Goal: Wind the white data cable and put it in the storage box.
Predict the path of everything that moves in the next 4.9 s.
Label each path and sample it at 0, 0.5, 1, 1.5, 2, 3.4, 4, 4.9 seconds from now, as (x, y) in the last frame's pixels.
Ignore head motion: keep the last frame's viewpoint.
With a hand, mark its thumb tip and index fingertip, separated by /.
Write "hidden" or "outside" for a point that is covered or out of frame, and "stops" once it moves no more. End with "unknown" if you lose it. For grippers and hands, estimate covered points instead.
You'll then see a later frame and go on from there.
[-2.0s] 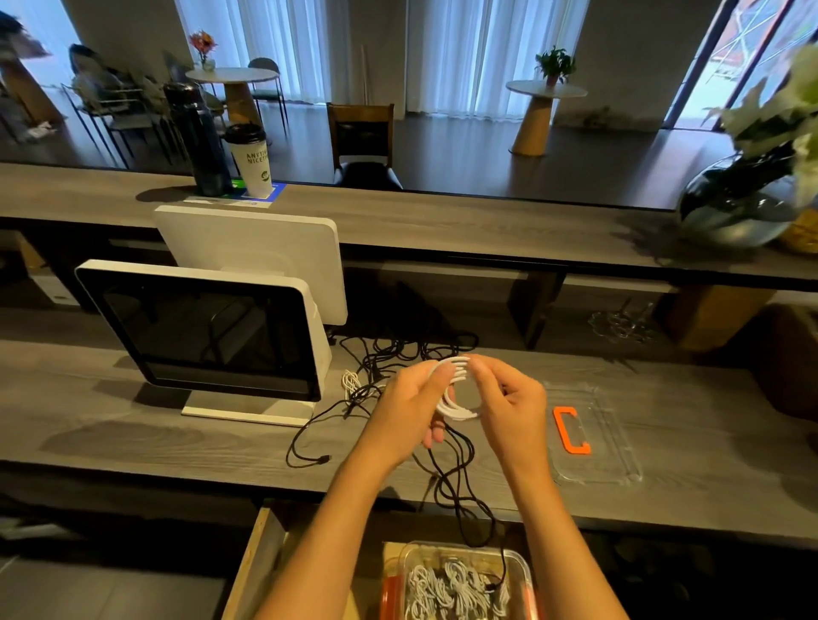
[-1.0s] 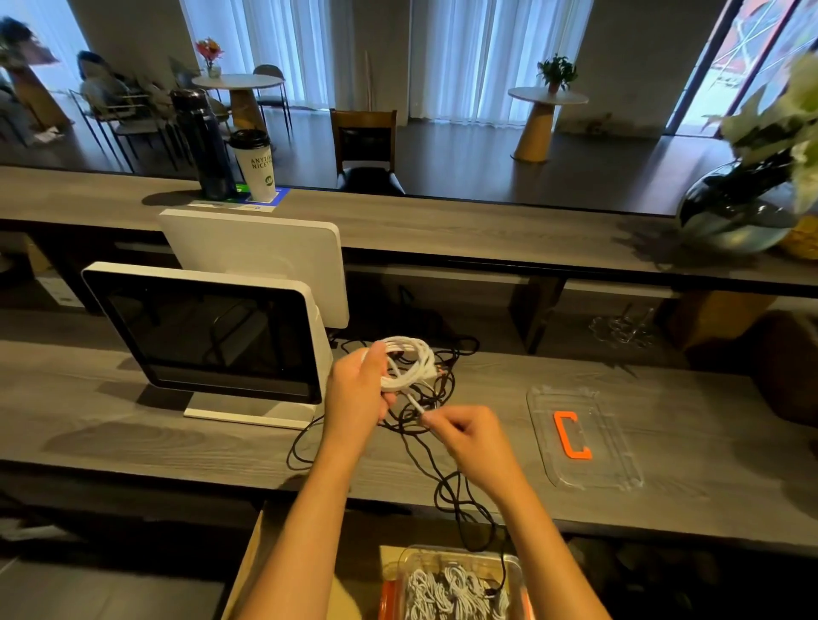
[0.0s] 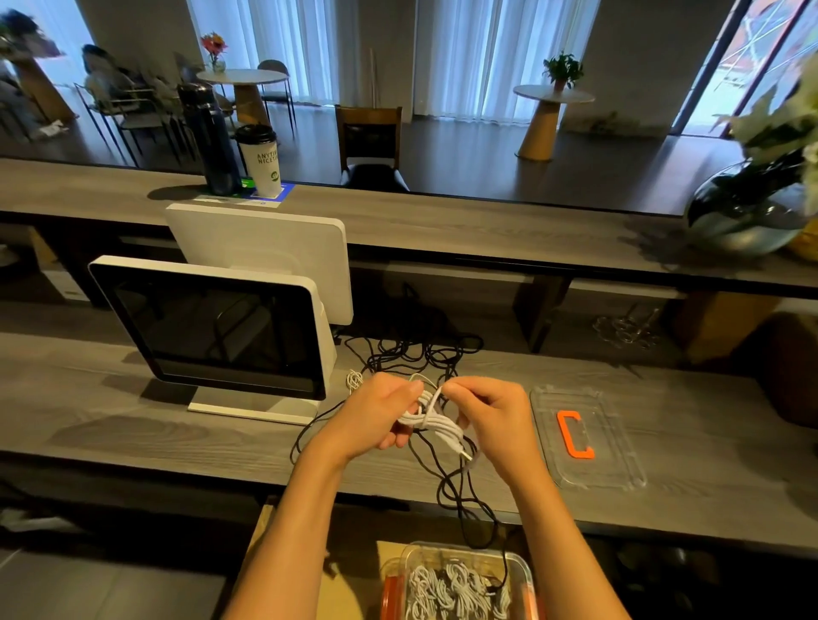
white data cable: (429, 412) (433, 381) (432, 381) (426, 413) (420, 365) (423, 384) (433, 390) (435, 396)
left hand: (422, 379)/(417, 417) (412, 357)/(442, 382) (404, 357)/(408, 382) (417, 386)/(407, 416) (393, 354)/(418, 368) (417, 384)/(427, 376) (424, 380)/(432, 372) (434, 382)/(443, 361)
right hand: (444, 385)/(433, 391) (432, 393)/(418, 380) (431, 373)/(412, 415) (438, 389)/(427, 401) (435, 380)/(414, 394) (450, 390)/(438, 382) (447, 390)/(442, 389) (449, 387)/(444, 376)

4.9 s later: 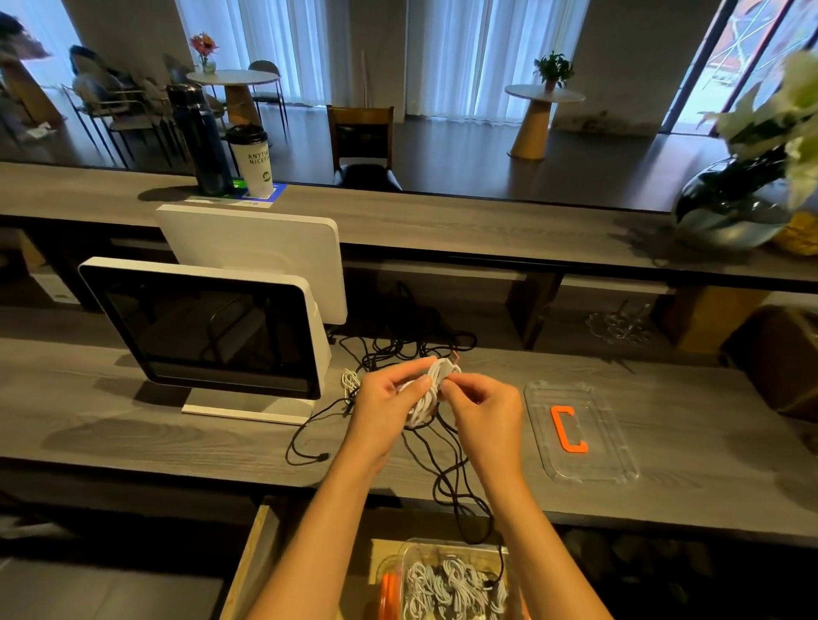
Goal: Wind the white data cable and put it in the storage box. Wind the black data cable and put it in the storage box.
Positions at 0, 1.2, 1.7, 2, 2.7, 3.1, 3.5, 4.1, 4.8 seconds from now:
white data cable: (428, 391) (443, 559) (442, 600) (448, 604) (448, 604) (448, 604) (448, 604) hidden hidden
black data cable: (445, 473) (445, 473) (445, 473) (445, 473) (484, 429) (481, 450) (478, 454) (471, 445) (506, 355)
left hand: (427, 378)/(436, 357) (434, 535)/(445, 540) (427, 556)/(431, 578) (423, 502)/(439, 514) (443, 462)/(448, 474) (433, 461)/(443, 478) (430, 467)/(447, 481) (422, 464)/(445, 478) (423, 301)/(443, 314)
right hand: (442, 382)/(437, 371) (450, 527)/(432, 540) (468, 573)/(444, 581) (501, 526)/(490, 522) (484, 475)/(475, 481) (466, 487)/(453, 504) (465, 485)/(452, 501) (460, 483)/(458, 478) (477, 394)/(467, 399)

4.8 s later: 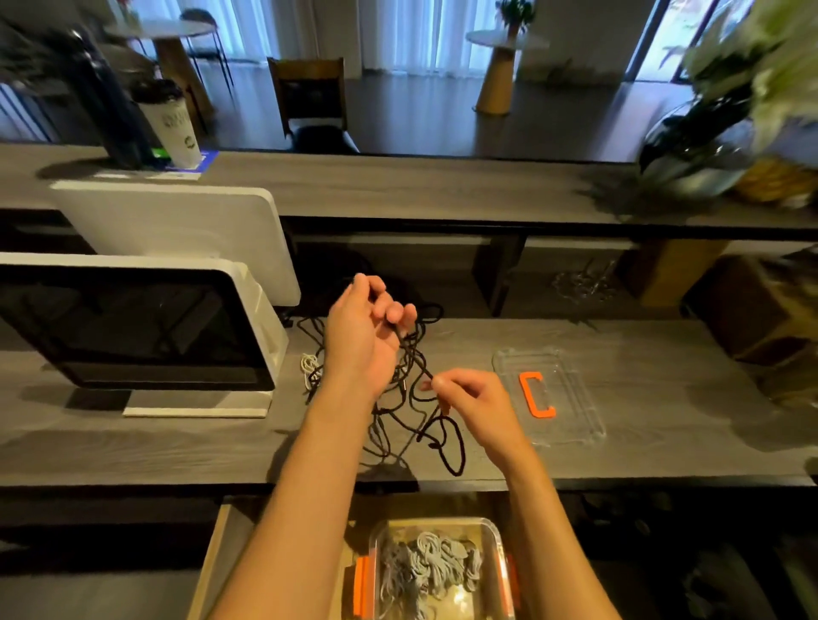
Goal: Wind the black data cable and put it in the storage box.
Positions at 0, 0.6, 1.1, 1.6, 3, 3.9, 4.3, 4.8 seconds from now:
black data cable: (409, 371) (442, 353) (427, 389) (417, 365) (367, 353) (385, 392) (366, 391) (316, 369)
left hand: (364, 279)/(385, 292) (423, 347)/(447, 391) (399, 366)/(401, 403) (392, 381)/(389, 426) (301, 324)/(338, 335) (405, 373)/(399, 429) (361, 343)/(388, 382) (265, 321)/(298, 333)
right hand: (431, 377)/(419, 385) (481, 304)/(459, 305) (446, 334)/(456, 318) (432, 342)/(429, 372) (421, 372)/(420, 378) (393, 369)/(395, 368) (408, 380)/(400, 385) (408, 388)/(396, 393)

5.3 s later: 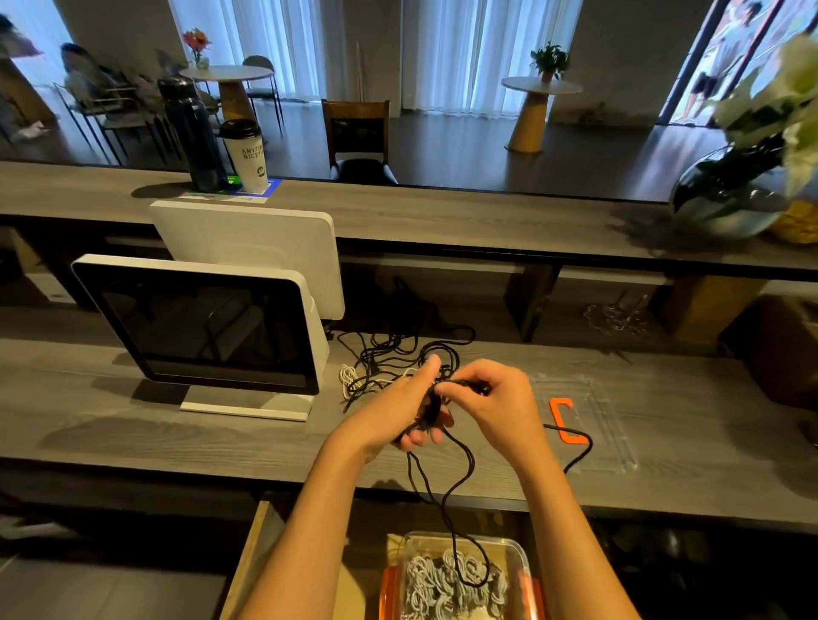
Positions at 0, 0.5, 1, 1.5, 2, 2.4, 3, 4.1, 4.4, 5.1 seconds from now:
black data cable: (433, 405) (407, 403) (358, 368) (426, 412) (435, 406) (444, 397) (398, 377) (450, 404) (437, 371) (422, 386)
left hand: (436, 353)/(451, 419) (421, 365)/(432, 405) (326, 323)/(362, 336) (415, 345)/(449, 403) (426, 343)/(449, 389) (438, 375)/(427, 409) (382, 349)/(380, 386) (447, 374)/(444, 415) (420, 351)/(437, 383) (406, 351)/(404, 391)
right hand: (436, 384)/(439, 385) (455, 398)/(457, 411) (456, 393)/(448, 404) (430, 383)/(423, 384) (439, 369)/(430, 371) (473, 360)/(461, 356) (405, 411)/(398, 407) (449, 377)/(440, 383) (450, 377)/(432, 384) (423, 370)/(404, 413)

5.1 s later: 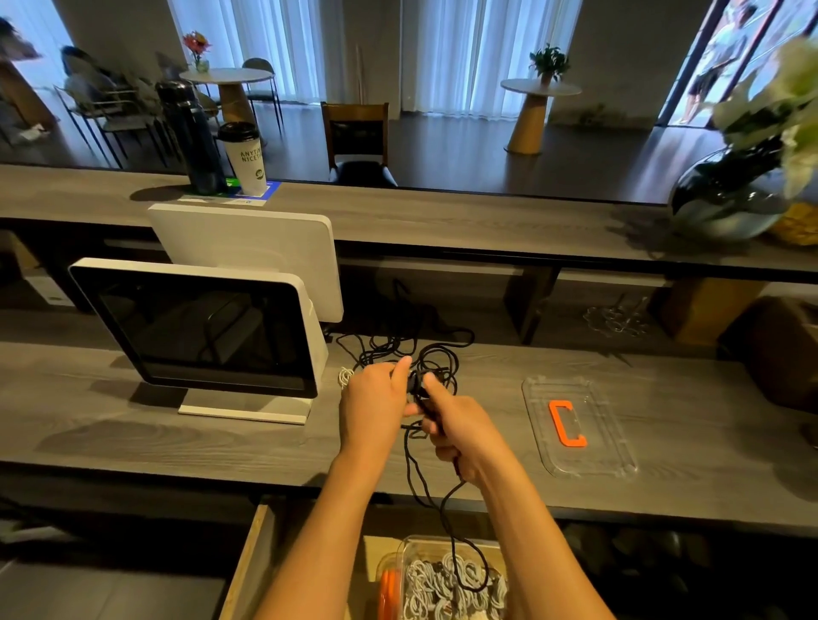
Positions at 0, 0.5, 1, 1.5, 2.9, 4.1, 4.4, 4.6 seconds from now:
black data cable: (421, 390) (407, 408) (436, 414) (439, 403) (425, 388) (439, 376) (439, 379) (434, 399)
left hand: (404, 355)/(402, 395) (395, 378)/(384, 409) (427, 368)/(416, 408) (434, 369)/(420, 388) (421, 356)/(438, 381) (429, 374)/(438, 360) (428, 380)/(435, 363) (436, 392)/(440, 377)
right hand: (421, 374)/(402, 417) (409, 406)/(403, 403) (439, 379)/(429, 389) (438, 382)/(423, 385) (444, 385)/(454, 346) (452, 378)/(446, 361) (463, 368)/(454, 356) (450, 383)/(448, 370)

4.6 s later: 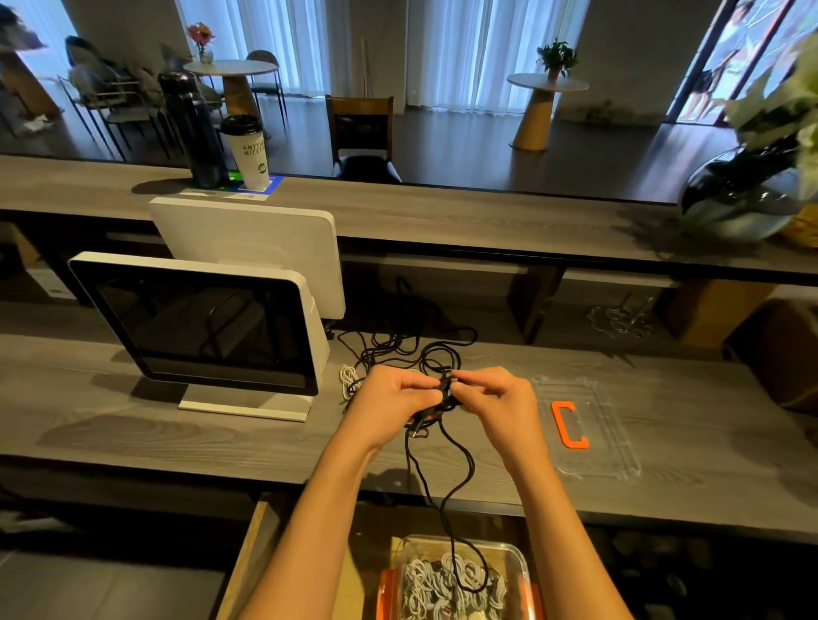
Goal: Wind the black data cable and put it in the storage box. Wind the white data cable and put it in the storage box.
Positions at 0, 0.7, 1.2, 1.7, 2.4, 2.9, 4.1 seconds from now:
black data cable: (436, 400) (455, 451) (502, 551) (497, 590) outside outside hidden
thin white data cable: (350, 380) (350, 380) (350, 380) (350, 380) (350, 380) (350, 380) (370, 393)
left hand: (438, 393)/(442, 378) (447, 451)/(452, 439) (501, 531)/(504, 525) (487, 547)/(494, 566) (418, 465)/(438, 465) (386, 401)/(389, 407) (413, 393)/(413, 387)
right hand: (453, 384)/(450, 371) (473, 439)/(472, 441) (516, 521)/(510, 528) (516, 548)/(496, 558) (477, 486)/(460, 490) (437, 400)/(444, 397) (438, 400)/(437, 410)

